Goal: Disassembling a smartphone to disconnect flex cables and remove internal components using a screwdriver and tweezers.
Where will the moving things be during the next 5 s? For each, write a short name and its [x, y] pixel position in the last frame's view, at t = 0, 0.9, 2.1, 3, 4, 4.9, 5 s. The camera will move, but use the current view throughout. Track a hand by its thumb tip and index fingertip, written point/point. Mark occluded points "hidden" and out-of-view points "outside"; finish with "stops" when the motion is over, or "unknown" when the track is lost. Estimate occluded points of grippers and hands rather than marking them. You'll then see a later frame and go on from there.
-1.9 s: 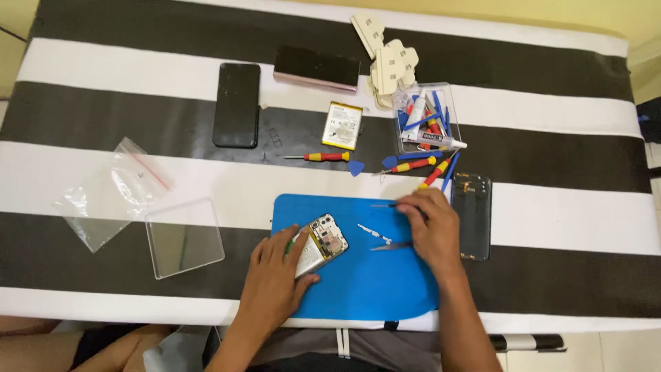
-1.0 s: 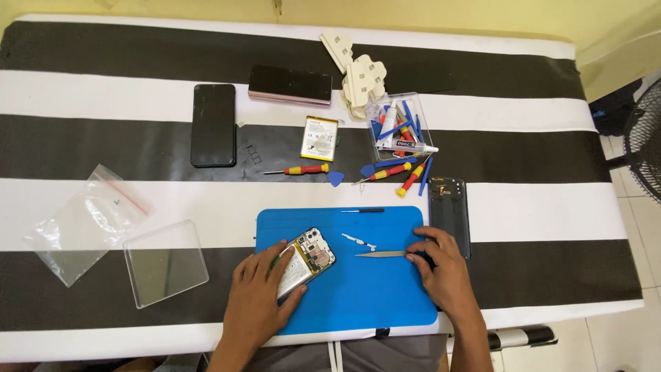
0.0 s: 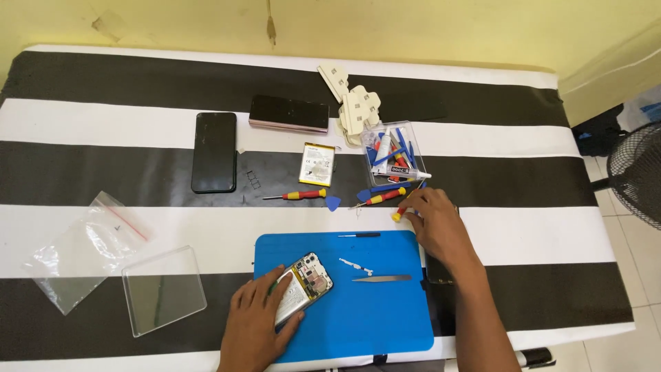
opened smartphone with exposed internals: [297, 288] [292, 293] [305, 308] [291, 288] stops
red and yellow screwdriver: [299, 195] [294, 197] [300, 216] [359, 268] [361, 262] [356, 272] [355, 271]
left hand: [303, 314]/[290, 274] [299, 317]/[288, 276] [315, 327]/[300, 292] [324, 295]/[323, 286] [321, 302]/[322, 276] stops
right hand: [407, 215]/[399, 209] [313, 199]/[309, 184] [314, 206]/[308, 195] [358, 271]/[360, 256] [356, 270]/[366, 244] [350, 282]/[368, 249] [349, 281]/[367, 248]

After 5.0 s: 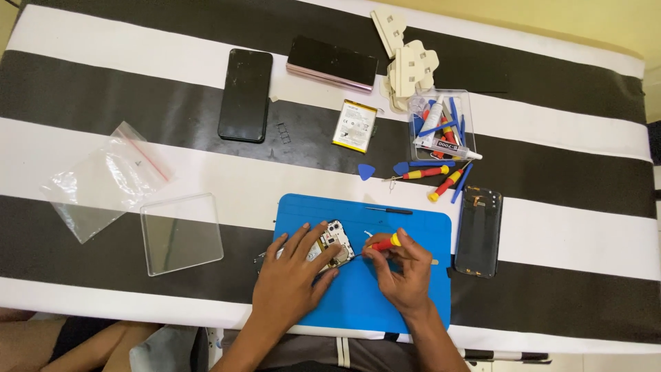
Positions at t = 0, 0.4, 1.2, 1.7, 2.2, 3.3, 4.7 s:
red and yellow screwdriver: [380, 245] [381, 245] [371, 257] [365, 263] [361, 255] [372, 256] [376, 250]
left hand: [337, 271]/[339, 247] [337, 271]/[340, 246] [337, 270]/[339, 246] [342, 262]/[347, 239] [346, 252]/[354, 257] [328, 245]/[334, 235] [327, 242]/[333, 236]
right hand: [370, 253]/[398, 222] [371, 253]/[398, 224] [368, 263]/[367, 258] [372, 270]/[363, 270] [369, 254]/[364, 255] [389, 257]/[385, 254] [388, 248]/[393, 243]

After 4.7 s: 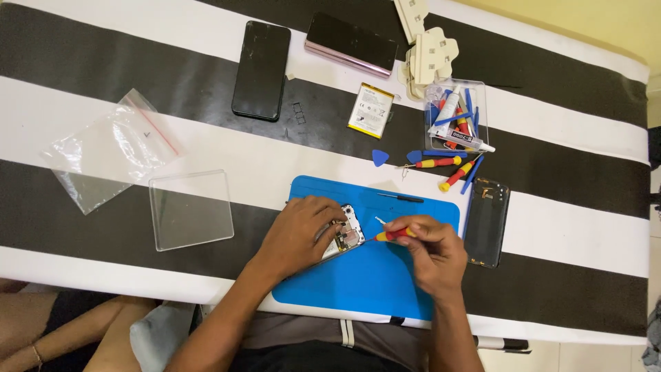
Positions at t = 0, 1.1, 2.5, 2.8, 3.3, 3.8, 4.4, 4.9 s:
red and yellow screwdriver: [390, 236] [440, 270] [465, 186] [394, 233] [393, 237] [391, 240] [373, 243] [388, 240]
left hand: [340, 226]/[345, 220] [383, 284]/[383, 280] [345, 241]/[356, 233] [355, 243]/[358, 231] [355, 244]/[358, 231] [355, 243]/[357, 231] [352, 243]/[354, 232] [352, 243]/[351, 234]
right hand: [402, 234]/[408, 229] [451, 274]/[479, 255] [448, 194]/[504, 168] [383, 241]/[417, 222] [381, 243]/[412, 230] [375, 245]/[411, 236] [374, 252]/[372, 244] [391, 238]/[386, 237]

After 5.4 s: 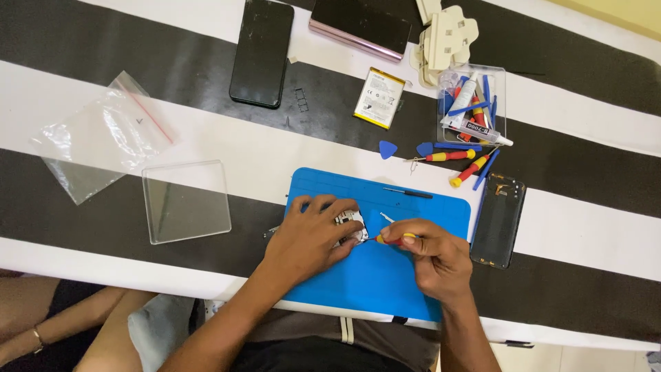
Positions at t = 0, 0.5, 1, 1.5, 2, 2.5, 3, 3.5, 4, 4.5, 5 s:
red and yellow screwdriver: [393, 239] [393, 238] [392, 240] [392, 238] [389, 236] [392, 252] [432, 179] [404, 178] stops
red and yellow screwdriver: [445, 156] [445, 156] [445, 156] [445, 156] [445, 156] [445, 156] [445, 156] [445, 160] [436, 232] [399, 225] [401, 231]
right hand: [399, 237]/[398, 243] [401, 235]/[398, 246] [387, 242]/[403, 250] [391, 241]/[400, 237] [387, 243]/[402, 235] [395, 256]/[392, 259] [446, 178]/[466, 186] [448, 165]/[447, 158] [423, 235]/[426, 227] [394, 228]/[421, 205] [399, 234]/[425, 219]

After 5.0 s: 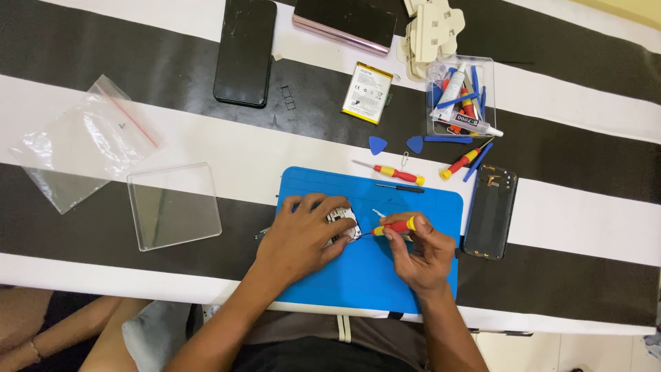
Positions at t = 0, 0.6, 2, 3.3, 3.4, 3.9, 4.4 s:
red and yellow screwdriver: [393, 227] [390, 240] [381, 247] [376, 244] [372, 245] [380, 242] [382, 243]
left hand: [346, 239]/[350, 226] [349, 239]/[349, 227] [379, 250]/[385, 241] [379, 245]/[378, 240] [382, 254]/[363, 234] [374, 235]/[370, 238] [383, 255]/[373, 222]
right hand: [391, 230]/[416, 214] [378, 244]/[400, 234] [376, 245]/[378, 246] [373, 242]/[373, 237] [373, 245]/[373, 237] [380, 241]/[379, 233] [382, 243]/[383, 237]

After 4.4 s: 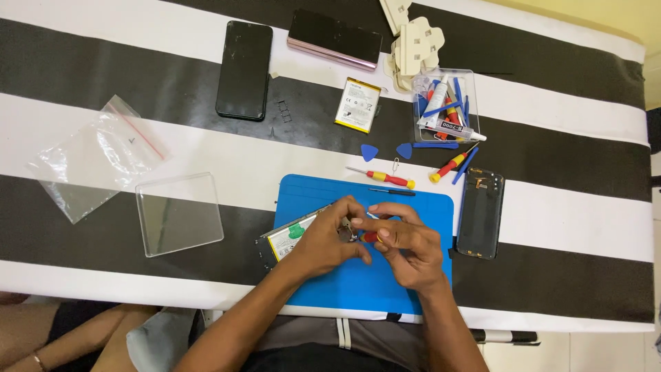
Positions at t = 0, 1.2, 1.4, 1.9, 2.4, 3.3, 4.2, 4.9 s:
red and yellow screwdriver: [371, 237] [373, 235] [371, 235] [374, 234] [382, 223] [368, 233] [365, 227] [354, 232]
left hand: [377, 254]/[366, 223] [361, 226]/[373, 204] [371, 246]/[371, 202] [339, 223]/[340, 200] [338, 246]/[339, 219] [337, 235]/[354, 205] [367, 241]/[360, 224] [365, 242]/[369, 224]
right hand: [373, 240]/[373, 234] [377, 238]/[374, 231] [371, 238]/[371, 230] [378, 242]/[380, 227] [382, 226]/[401, 210] [363, 236]/[361, 228] [370, 227]/[365, 224] [358, 240]/[355, 232]

